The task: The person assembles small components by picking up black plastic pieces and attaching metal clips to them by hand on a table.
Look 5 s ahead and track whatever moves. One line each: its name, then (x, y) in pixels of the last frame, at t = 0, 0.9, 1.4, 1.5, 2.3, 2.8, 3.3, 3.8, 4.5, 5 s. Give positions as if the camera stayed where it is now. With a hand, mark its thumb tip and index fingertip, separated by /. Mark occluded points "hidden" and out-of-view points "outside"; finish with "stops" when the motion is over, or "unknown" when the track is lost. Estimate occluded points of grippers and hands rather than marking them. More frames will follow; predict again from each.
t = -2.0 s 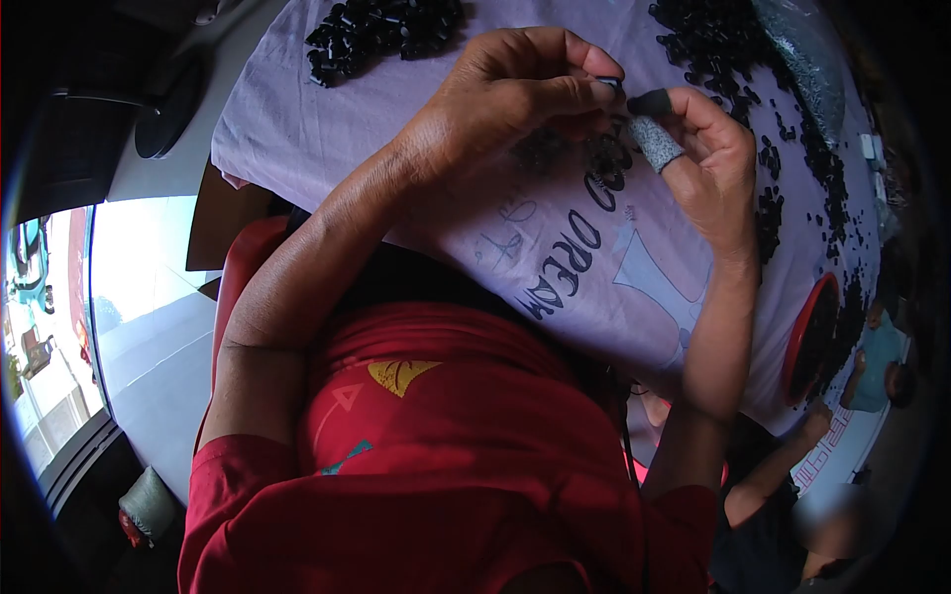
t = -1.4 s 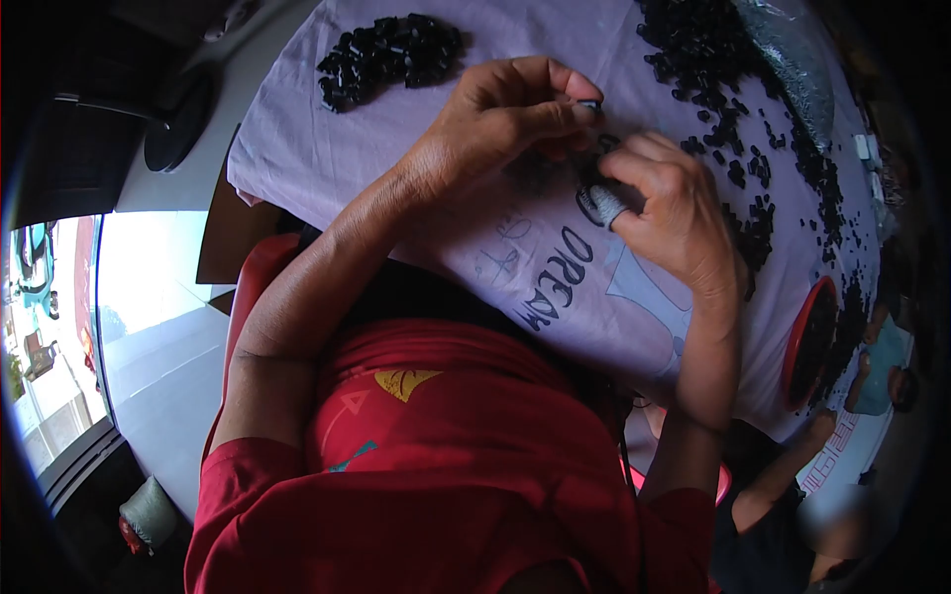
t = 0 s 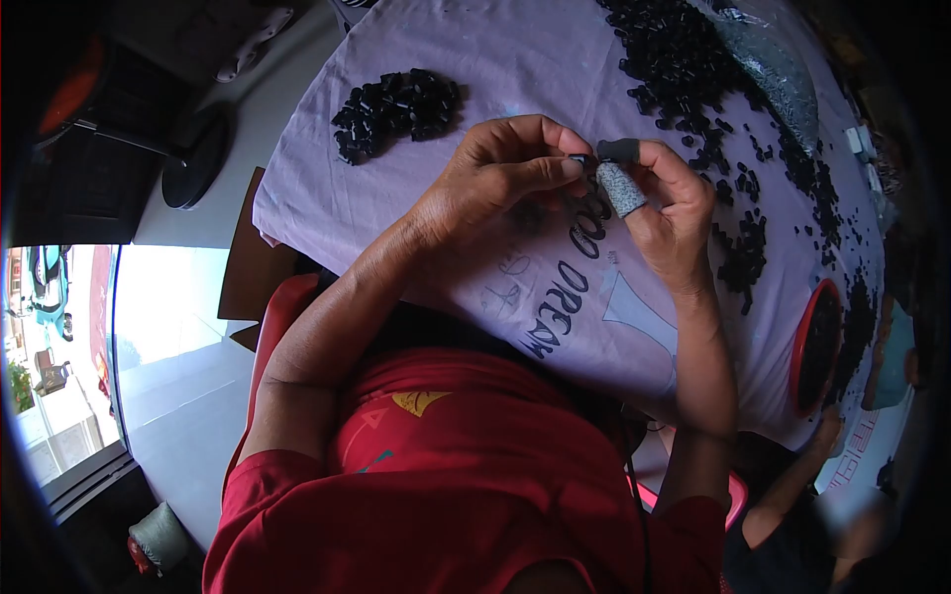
small black plastic piece: (581, 160) (584, 167) (583, 163) (583, 163) (586, 170) (585, 174) (587, 185) (587, 176) (592, 177) (587, 169)
left hand: (582, 168)/(589, 160) (586, 174)/(592, 165) (578, 167)/(589, 159) (578, 171)/(586, 161) (578, 178)/(585, 170) (577, 182)/(584, 176) (580, 188)/(585, 185) (579, 180)/(587, 171) (584, 184)/(587, 178) (575, 167)/(581, 167)
right hand: (613, 180)/(608, 155) (615, 182)/(611, 159) (613, 176)/(605, 156) (613, 176)/(605, 157) (610, 179)/(603, 168) (603, 183)/(601, 176) (606, 191)/(605, 188) (607, 186)/(603, 179) (602, 193)/(605, 171) (597, 195)/(606, 170)

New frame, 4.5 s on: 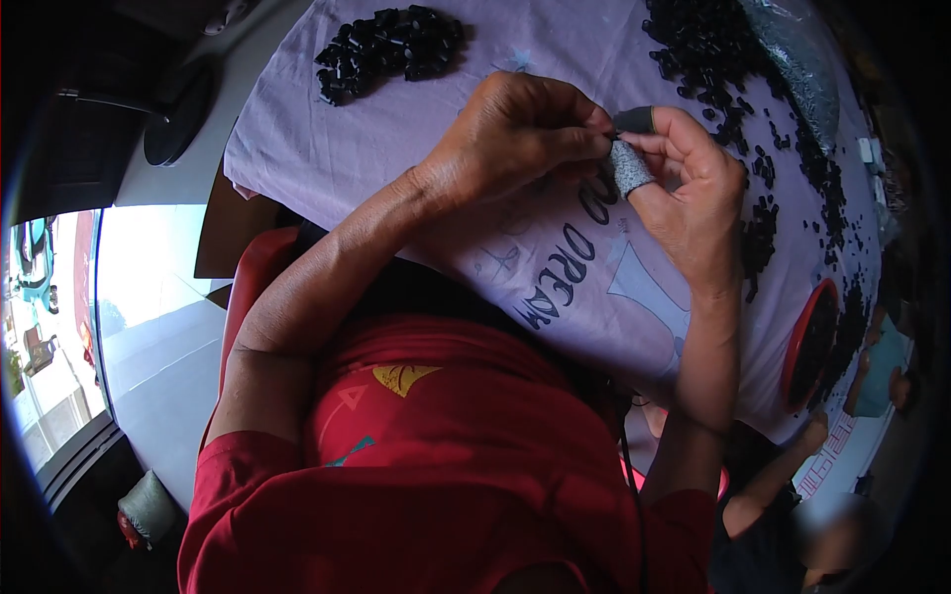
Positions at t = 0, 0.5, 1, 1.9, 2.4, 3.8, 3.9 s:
small black plastic piece: (612, 135) (609, 124) (613, 125) (619, 125) (616, 128) (519, 31) (420, 21)
left hand: (603, 141)/(606, 135) (596, 121)/(601, 123) (604, 123)/(605, 126) (609, 122)/(609, 140) (609, 119)/(610, 140) (527, 50)/(504, 32) (435, 26)/(418, 15)
right hand: (623, 154)/(628, 129) (618, 155)/(632, 128) (618, 154)/(634, 125) (636, 147)/(634, 111) (639, 147)/(633, 117) (610, 150)/(624, 136) (603, 160)/(609, 142)

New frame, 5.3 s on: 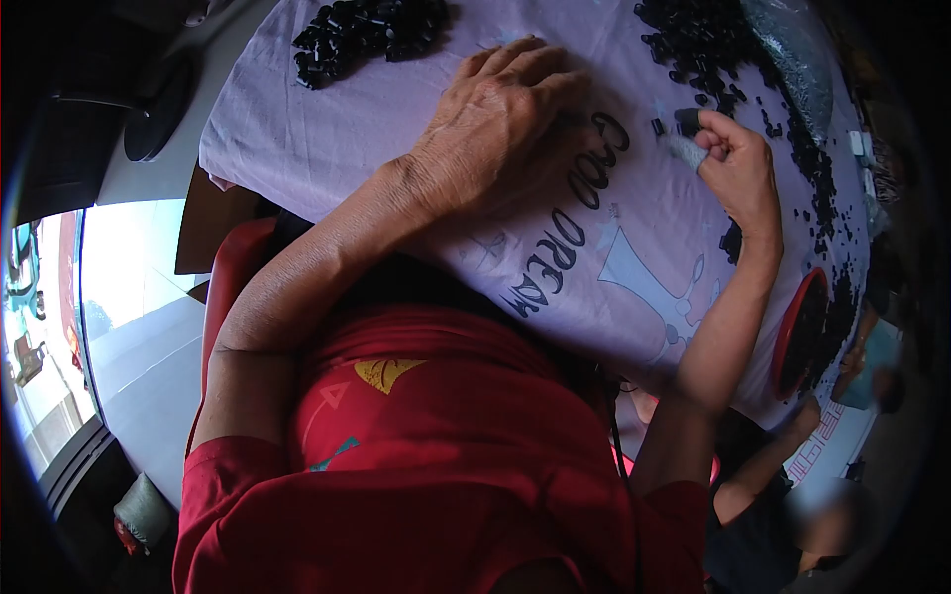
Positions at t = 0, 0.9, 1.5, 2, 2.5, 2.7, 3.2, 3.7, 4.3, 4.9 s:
small cluster of black plastic pieces: (733, 242) (733, 242) (733, 242) (733, 242) (733, 242) (733, 242) (733, 242) (733, 242) (733, 242) (757, 202)
left hand: (580, 126)/(584, 82) (593, 151)/(597, 95) (590, 164)/(598, 148) stops
right hand: (690, 145)/(692, 120) (735, 130)/(742, 112) (726, 126)/(731, 110) (708, 124)/(713, 104) (704, 123)/(711, 113) (684, 137)/(685, 126) (721, 137)/(721, 124) (755, 157)/(756, 154) (746, 203)/(758, 188) (693, 194)/(735, 173)

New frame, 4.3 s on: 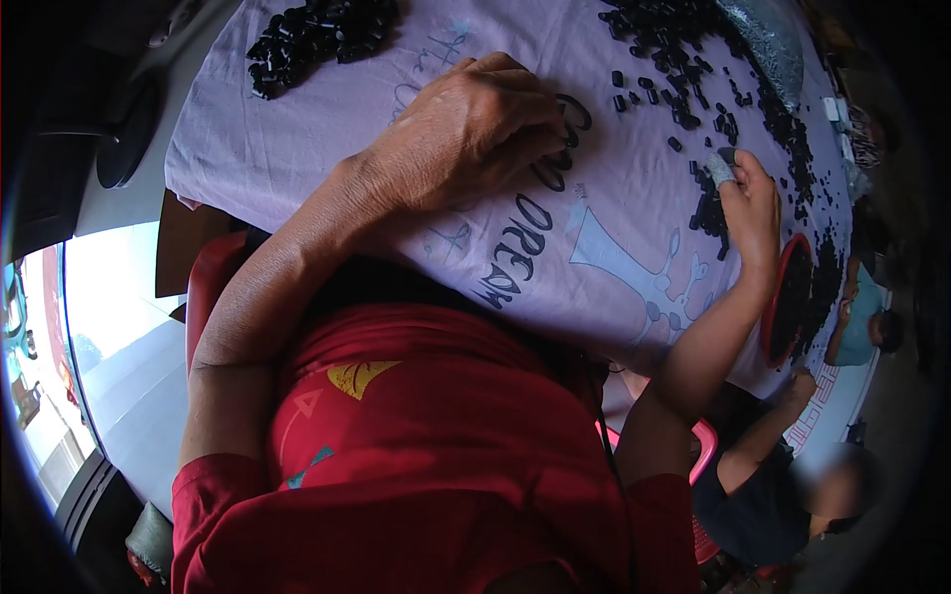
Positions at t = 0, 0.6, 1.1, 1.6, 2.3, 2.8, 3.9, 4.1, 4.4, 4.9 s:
small cluster of black plastic pieces: (709, 209) (727, 169) hidden hidden hidden (660, 119) stops
left hand: (548, 143)/(556, 126) (546, 141)/(553, 126) (547, 144)/(560, 114) (601, 290)/(642, 225) (569, 149)/(602, 127) (607, 309)/(648, 248) (598, 217)/(622, 172) (565, 153)/(582, 110) (542, 146)/(552, 126) (523, 110)/(530, 83)
right hand: (719, 173)/(731, 158) (662, 168)/(705, 144) (660, 114)/(695, 76) (658, 124)/(681, 77) (665, 164)/(691, 120) (713, 182)/(742, 160) (634, 84)/(646, 57) (623, 85)/(627, 58) (664, 90)/(669, 68) (647, 58)/(645, 38)

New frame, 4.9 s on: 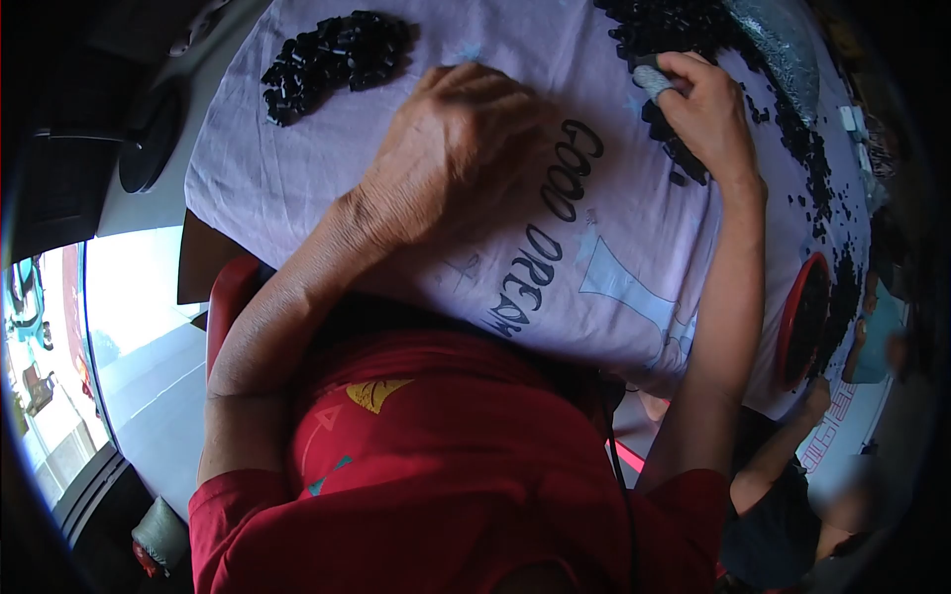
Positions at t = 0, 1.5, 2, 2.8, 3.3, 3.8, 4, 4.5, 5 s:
small black plastic piece: hidden hidden hidden (566, 97) (529, 73) (543, 87) stops
left hand: (534, 141)/(541, 112) (541, 144)/(553, 107) (527, 119)/(540, 96) (556, 119)/(562, 93) (525, 74)/(526, 65) (529, 105)/(543, 79) stops
right hand: (661, 79)/(659, 58) (674, 124)/(659, 93) (672, 125)/(666, 97) (592, 125)/(585, 94) (613, 179)/(598, 165) (610, 137)/(593, 113) (614, 137)/(592, 113) (688, 112)/(682, 98) (698, 130)/(693, 120)

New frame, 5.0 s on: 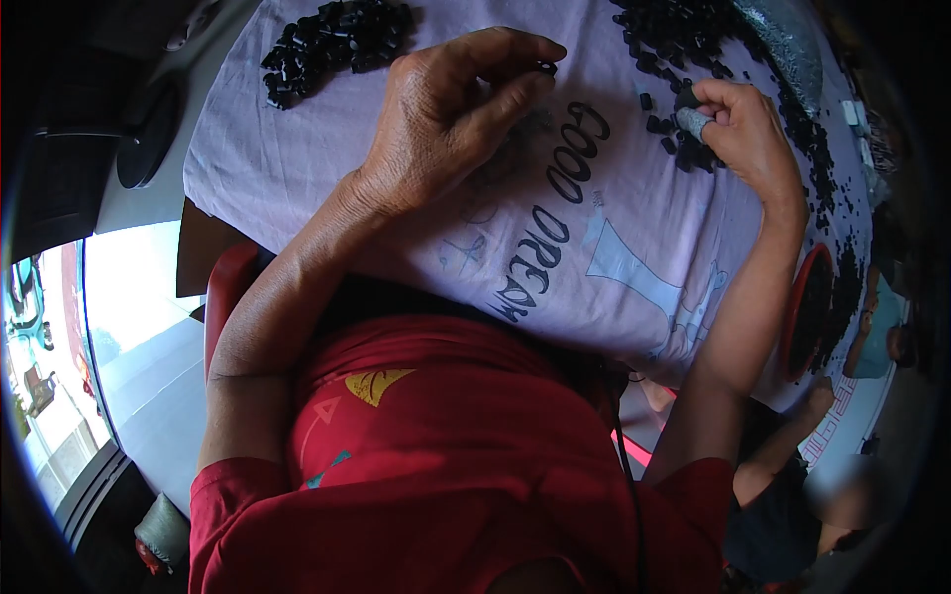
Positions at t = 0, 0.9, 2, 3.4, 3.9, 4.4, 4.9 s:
small black plastic piece: (545, 68) (549, 76) (562, 82) (573, 104) (572, 106) (571, 89) (561, 71)
left hand: (534, 86)/(547, 57) (534, 94)/(548, 65) (544, 101)/(558, 77) (561, 122)/(561, 90) (558, 122)/(561, 95) (557, 106)/(567, 88) (554, 83)/(561, 67)
right hand: (704, 116)/(699, 106) (701, 113)/(688, 92) (638, 95)/(625, 65) (613, 125)/(597, 81) (615, 115)/(598, 82) (627, 116)/(613, 78) (623, 172)/(620, 150)

